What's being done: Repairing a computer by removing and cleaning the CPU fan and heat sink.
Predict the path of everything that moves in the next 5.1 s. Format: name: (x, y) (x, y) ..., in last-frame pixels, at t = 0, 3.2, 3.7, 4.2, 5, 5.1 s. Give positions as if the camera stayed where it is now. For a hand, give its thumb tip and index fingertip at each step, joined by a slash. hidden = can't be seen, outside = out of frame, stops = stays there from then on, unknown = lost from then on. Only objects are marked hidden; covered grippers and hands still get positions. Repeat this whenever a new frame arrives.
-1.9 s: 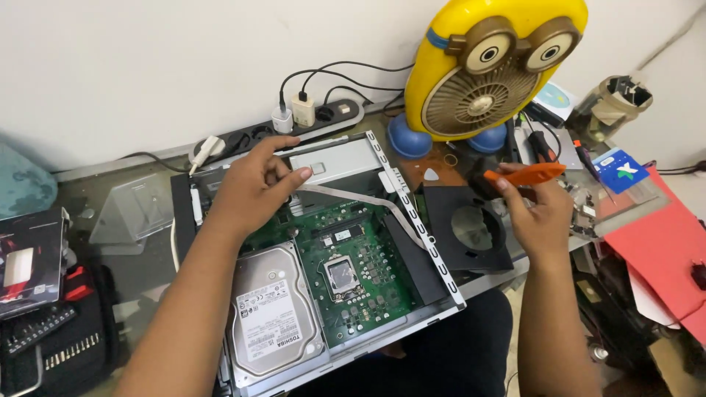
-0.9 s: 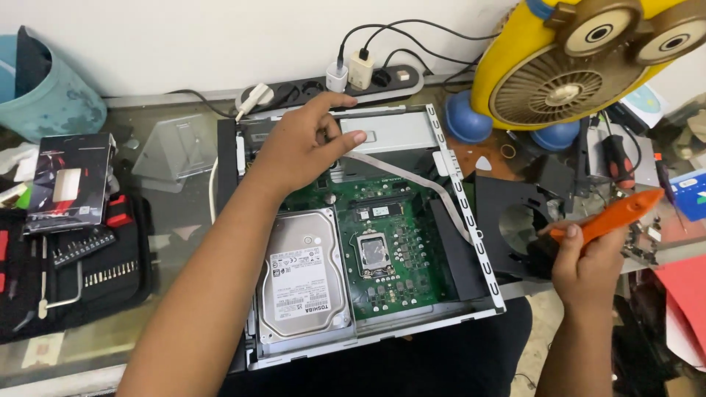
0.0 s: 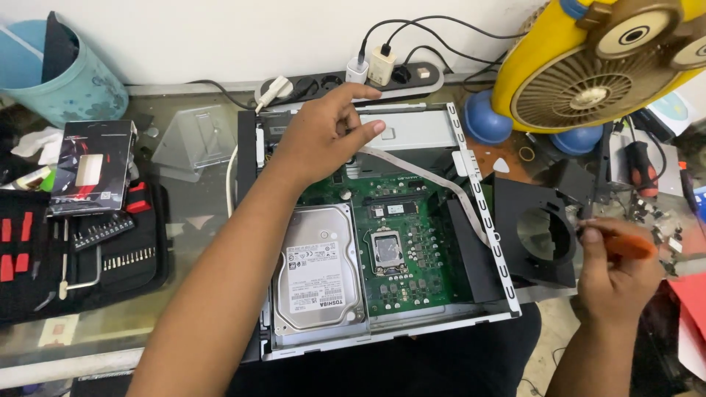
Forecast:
orange-handled paint brush: (618, 245) hidden hidden hidden (381, 76) (378, 74)
round aluminium heat sink: hidden outside outside (110, 68) (300, 51) (300, 51)
black CPU fan: hidden outside outside (194, 82) (341, 58) (341, 57)
left hand: (378, 125)/(379, 100) outside outside (96, 70)/(123, 4) (303, 59)/(296, 34) (304, 58)/(295, 34)

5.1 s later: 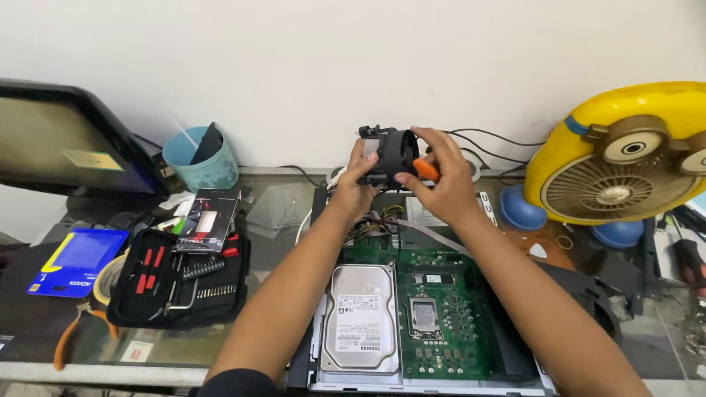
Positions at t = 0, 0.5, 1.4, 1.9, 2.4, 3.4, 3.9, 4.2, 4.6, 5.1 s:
orange-handled paint brush: (426, 170) (425, 178) (416, 181) (459, 155) (459, 159) (480, 191) (473, 205) (490, 205) stops
round aluminium heat sink: (371, 152) (378, 156) (374, 150) (409, 140) (392, 154) (349, 133) (395, 155) (415, 179) (407, 176) (406, 177)
black CPU fan: (399, 157) (407, 162) (392, 142) (419, 112) (420, 160) (362, 103) (418, 136) (434, 158) (421, 156) (422, 167)
left hand: (373, 156)/(367, 140) (375, 161)/(378, 137) (399, 145)/(359, 146) (431, 175)/(382, 122) (409, 177)/(376, 124) (380, 143)/(321, 117) (412, 179)/(380, 126) (428, 205)/(408, 149) (420, 204)/(396, 149) (413, 200)/(394, 150)
right hand: (395, 175)/(416, 128) (393, 192)/(420, 129) (394, 184)/(408, 140) (438, 153)/(441, 136) (450, 143)/(441, 128) (497, 179)/(533, 171) (493, 196)/(511, 188) (436, 192)/(449, 162) (423, 180)/(421, 155) (424, 189)/(427, 162)

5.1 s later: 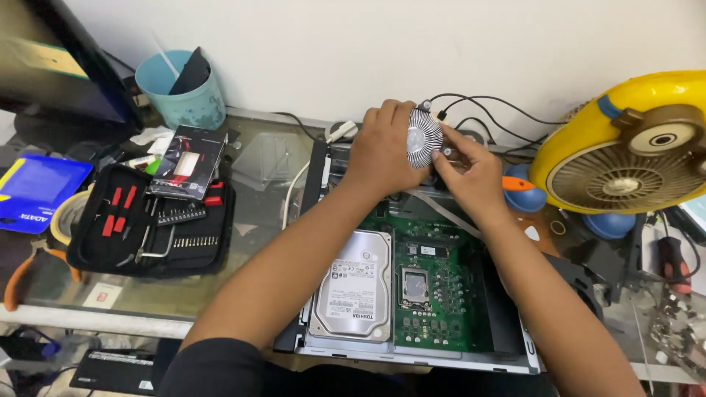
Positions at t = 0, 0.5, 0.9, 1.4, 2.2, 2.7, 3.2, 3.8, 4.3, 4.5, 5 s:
round aluminium heat sink: (419, 139) (421, 141) (419, 138) (415, 138) (417, 133) (408, 118) (396, 99) (411, 101) (445, 98) (440, 107) (439, 133)
black CPU fan: (438, 130) (443, 134) (443, 130) (437, 130) (442, 113) (434, 112) (426, 99) (436, 95) (477, 89) (473, 104) (461, 156)
left hand: (424, 165)/(412, 106) (427, 169)/(422, 106) (428, 164)/(424, 100) (416, 167)/(421, 103) (422, 158)/(417, 97) (429, 141)/(403, 83) (424, 117)/(371, 88) (388, 85)/(385, 84) (442, 128)/(413, 79) (453, 155)/(415, 87) (444, 174)/(441, 94)
right hand: (436, 154)/(444, 125) (439, 155)/(447, 129) (441, 153)/(445, 126) (431, 116)/(427, 98) (431, 105)/(431, 87) (428, 129)/(435, 93) (415, 149)/(454, 85) (419, 133)/(436, 99) (467, 109)/(482, 99) (465, 111)/(475, 103) (463, 115)/(461, 105)

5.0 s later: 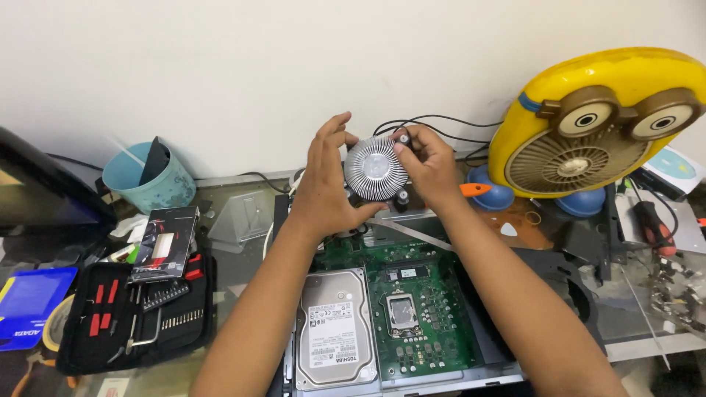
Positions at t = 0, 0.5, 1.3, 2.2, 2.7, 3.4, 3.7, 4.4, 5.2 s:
round aluminium heat sink: (375, 168) (380, 178) (376, 180) (379, 182) (379, 184) (352, 160) (354, 160) (352, 161) (368, 170)
black CPU fan: (402, 183) (406, 188) (401, 163) (402, 163) (401, 164) (376, 156) (376, 159) (375, 153) (384, 146)
left hand: (388, 205)/(359, 138) (388, 211)/(377, 142) (380, 204)/(372, 148) (382, 207)/(378, 147) (383, 211)/(377, 149) (369, 179)/(334, 126) (364, 180)/(335, 128) (364, 179)/(333, 129) (363, 193)/(362, 135)
right hand: (398, 144)/(393, 136) (390, 154)/(393, 121) (383, 148)/(379, 146) (393, 155)/(387, 141) (391, 153)/(385, 142) (375, 170)/(381, 152) (376, 168)/(383, 155) (378, 164)/(382, 155) (384, 147)/(384, 127)

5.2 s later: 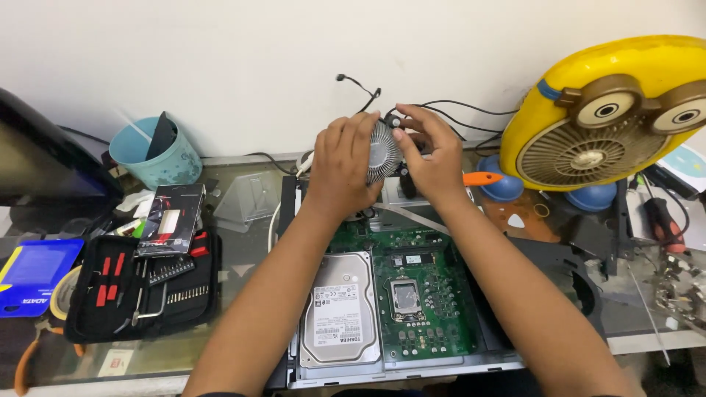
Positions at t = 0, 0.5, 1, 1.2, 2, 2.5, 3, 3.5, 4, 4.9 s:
round aluminium heat sink: (379, 152) (382, 156) (383, 156) (383, 156) (375, 153) (373, 153) (364, 145) (362, 139) (361, 138) (356, 137)
black CPU fan: (397, 128) (399, 133) (399, 128) (399, 126) (402, 155) (401, 156) (394, 149) (390, 144) (393, 142) (396, 141)
left hand: (373, 177)/(376, 115) (378, 177)/(382, 118) (382, 178)/(382, 119) (381, 177)/(379, 120) (393, 173)/(367, 115) (394, 175)/(363, 117) (385, 170)/(362, 128) (380, 165)/(360, 122) stops
right hand: (397, 129)/(399, 108) (402, 124)/(392, 114) (405, 122)/(394, 114) (402, 124)/(393, 112) (407, 127)/(392, 117) (405, 127)/(389, 117) (371, 197)/(381, 111) (368, 182)/(383, 112) (372, 181)/(387, 108) (378, 179)/(391, 110)

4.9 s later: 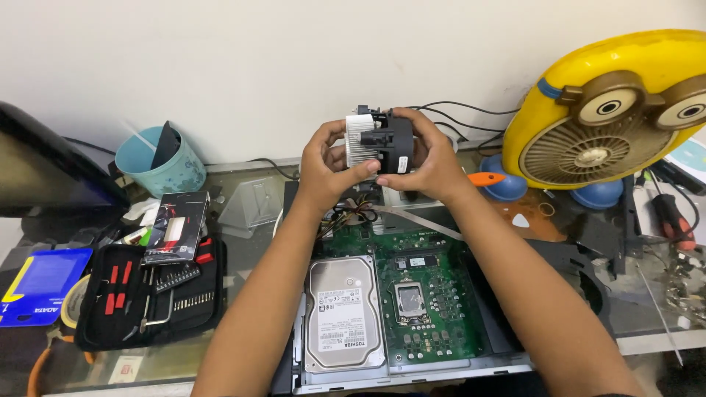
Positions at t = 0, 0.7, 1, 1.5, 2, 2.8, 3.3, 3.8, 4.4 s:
orange-handled paint brush: (473, 179) (473, 179) (473, 179) (473, 179) (473, 179) (473, 179) (522, 237) (699, 277) outside
round aluminium heat sink: (357, 141) (358, 144) (357, 144) (337, 145) (333, 144) (338, 135) (370, 165) (554, 268) outside
black CPU fan: (397, 144) (400, 147) (401, 146) (412, 141) (503, 152) (533, 214) (544, 219) (555, 224) (555, 224)
left hand: (380, 168)/(357, 128) (377, 170)/(359, 128) (377, 169)/(360, 128) (333, 139)/(346, 126) (310, 133)/(338, 119) (304, 118)/(335, 119) (325, 144)/(366, 156) (492, 252)/(542, 252) outside
right hand: (380, 183)/(392, 114) (382, 183)/(393, 113) (385, 183)/(394, 110) (402, 166)/(415, 105) (489, 178)/(518, 108) (518, 230)/(546, 196) (500, 198)/(494, 173) (572, 199)/(577, 178) outside

